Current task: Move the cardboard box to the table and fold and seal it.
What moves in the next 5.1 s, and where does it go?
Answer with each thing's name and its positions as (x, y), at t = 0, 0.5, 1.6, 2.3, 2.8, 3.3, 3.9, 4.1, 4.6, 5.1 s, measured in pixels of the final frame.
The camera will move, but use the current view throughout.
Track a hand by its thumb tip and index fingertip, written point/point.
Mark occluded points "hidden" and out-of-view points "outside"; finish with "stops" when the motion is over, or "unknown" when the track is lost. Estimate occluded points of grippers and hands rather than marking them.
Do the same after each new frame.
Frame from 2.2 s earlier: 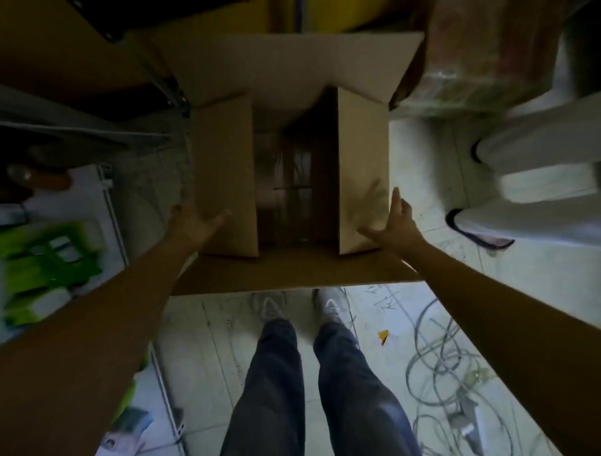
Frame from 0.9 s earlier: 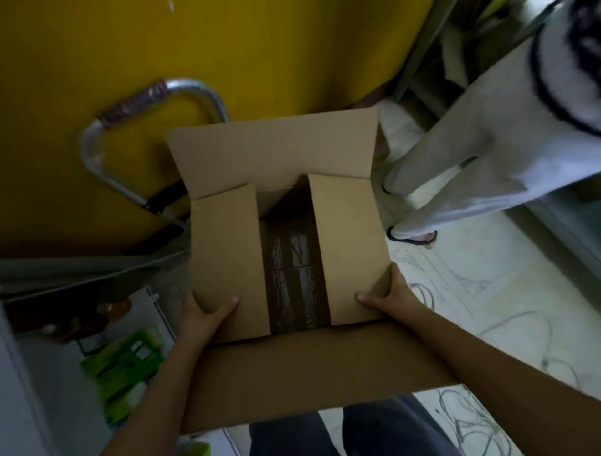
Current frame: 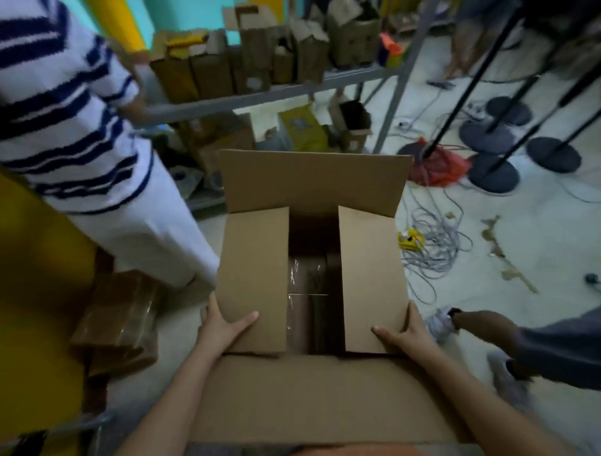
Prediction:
cardboard box with green leaf print: (313, 287) (419, 207) outside outside outside outside outside outside outside outside
left hand: (261, 314)/(223, 293) (360, 208)/(330, 178) outside/(579, 100) outside outside outside outside outside outside outside
right hand: (372, 330)/(395, 302) (462, 257)/(498, 249) outside outside outside outside outside outside outside outside

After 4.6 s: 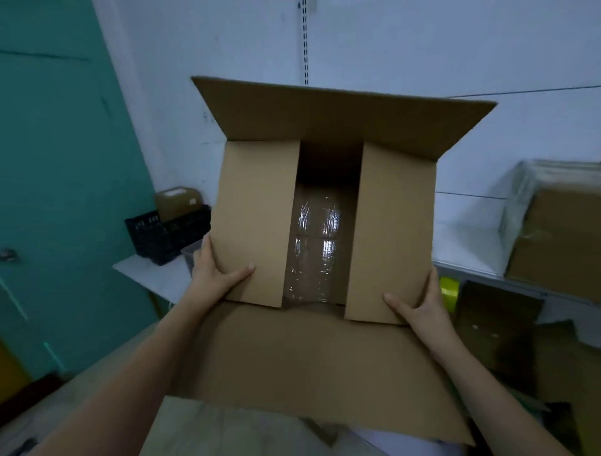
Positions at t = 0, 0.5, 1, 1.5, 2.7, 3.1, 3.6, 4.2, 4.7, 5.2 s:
cardboard box with green leaf print: (321, 244) (340, 206) (344, 209) (345, 197) (344, 194) (326, 200) (324, 203) (336, 217) (336, 214) (333, 211)
left hand: (257, 266)/(218, 230) (265, 210)/(258, 188) (243, 172)/(267, 182) (259, 160)/(259, 166) (279, 146)/(265, 142) (278, 141)/(261, 138) (330, 150)/(292, 122) (291, 175)/(266, 147) (304, 174)/(274, 150) (332, 205)/(321, 186)
right hand: (383, 295)/(422, 260) (372, 224)/(389, 203) (392, 200)/(407, 196) (396, 173)/(386, 175) (367, 168)/(375, 177) (324, 171)/(337, 178) (318, 157)/(302, 171) (287, 180)/(288, 146) (283, 179)/(284, 180) (392, 123)/(423, 111)

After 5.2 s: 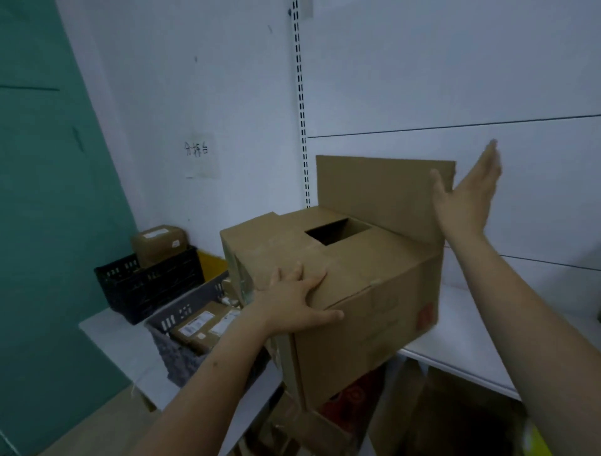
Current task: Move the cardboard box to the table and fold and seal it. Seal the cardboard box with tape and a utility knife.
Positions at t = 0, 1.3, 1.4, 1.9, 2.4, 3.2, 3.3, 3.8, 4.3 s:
cardboard box with green leaf print: (343, 282) (334, 271) (342, 276) stops
yellow roll of clear tape: (542, 449) (542, 449) (542, 449) (550, 450) outside (498, 386) (472, 362) (403, 225) (418, 227)
left hand: (342, 311)/(324, 266) (427, 308)/(431, 281) (463, 365)/(476, 359) (575, 436)/(536, 409) (546, 411)/(541, 418) (536, 370)/(543, 368) (509, 346)/(514, 343) (434, 231)/(451, 199) (426, 211)/(443, 206)
right hand: (437, 167)/(488, 147) (476, 269)/(471, 253) (518, 303)/(512, 281) outside/(577, 386) outside/(574, 384) (543, 346)/(516, 341) (526, 337)/(507, 326) (473, 209)/(472, 213) (473, 233)/(476, 235)

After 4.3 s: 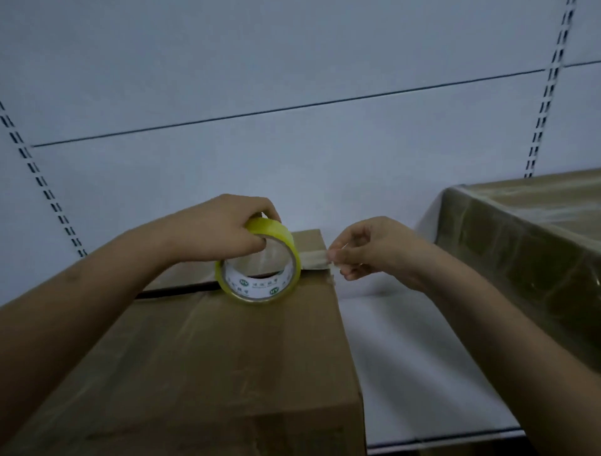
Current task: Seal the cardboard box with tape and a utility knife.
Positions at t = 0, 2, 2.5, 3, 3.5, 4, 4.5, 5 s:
cardboard box with green leaf print: (197, 362) (216, 362) (194, 360) (223, 359) (251, 358) (243, 364) (289, 387) (320, 381)
yellow roll of clear tape: (258, 261) (271, 255) (129, 276) (6, 294) outside outside (74, 371) (98, 416)
left hand: (262, 241)/(282, 227) (255, 256)/(252, 263) unknown
right hand: (328, 257)/(331, 255) (318, 253)/(319, 242) (316, 253)/(318, 242) (334, 262)/(341, 270) (332, 259)/(338, 264) (26, 326)/(90, 293) (41, 387)/(100, 314) (93, 357)/(120, 351)

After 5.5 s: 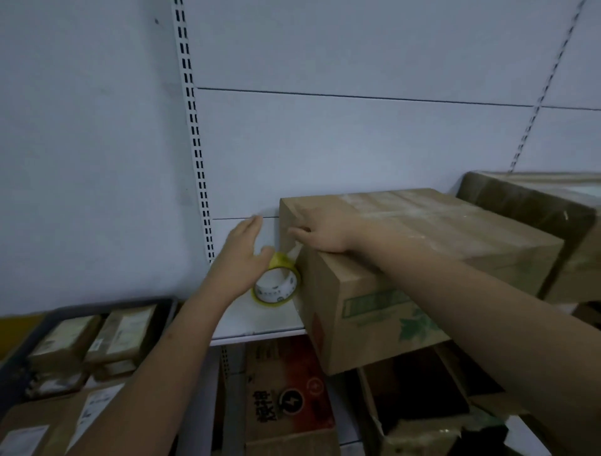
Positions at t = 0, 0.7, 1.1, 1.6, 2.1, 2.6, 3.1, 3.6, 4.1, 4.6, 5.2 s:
cardboard box with green leaf print: (413, 268) (400, 267) stops
orange utility knife: hidden outside outside outside outside outside outside (439, 197) (305, 216) (271, 229) (271, 256)
left hand: (268, 243)/(257, 212) outside outside outside outside outside outside (385, 368)/(370, 332) (259, 265)/(252, 254) (286, 258)/(294, 263) (286, 263)/(287, 266)
right hand: (290, 228)/(294, 221) outside outside outside outside outside outside (434, 219)/(417, 209) (311, 229)/(308, 224) (292, 258)/(286, 217) (305, 285)/(278, 236)

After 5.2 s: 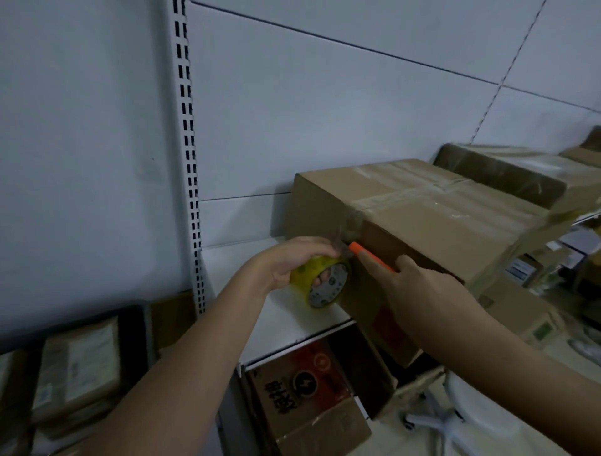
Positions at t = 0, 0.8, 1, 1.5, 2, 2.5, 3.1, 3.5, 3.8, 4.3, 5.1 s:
cardboard box with green leaf print: (413, 240) (413, 240) (413, 240) (413, 240) (413, 240) (413, 240) (413, 240) (413, 240) (413, 240) (413, 240) (428, 238)
yellow roll of clear tape: (321, 279) (326, 283) (327, 286) (314, 299) (274, 281) (205, 327) (189, 355) (199, 355) (211, 358) stops
orange utility knife: (369, 256) (361, 246) (384, 271) (382, 284) (294, 269) (306, 279) stops
left hand: (340, 253)/(341, 257) (341, 252)/(345, 257) (341, 255)/(344, 259) (329, 267)/(329, 269) (275, 253)/(283, 249) (216, 296)/(229, 290) (221, 328)/(223, 290) (229, 311)/(232, 283) (243, 303)/(220, 271) (409, 212)/(360, 193) (379, 196)/(389, 204)
right hand: (392, 281)/(358, 228) (382, 267)/(355, 225) (403, 294)/(381, 236) (404, 306)/(377, 252) (308, 284)/(294, 256) (234, 284)/(236, 288) (231, 314)/(239, 321) (236, 309)/(262, 311) (267, 285)/(281, 296) (507, 235)/(471, 227) (463, 226)/(432, 207)

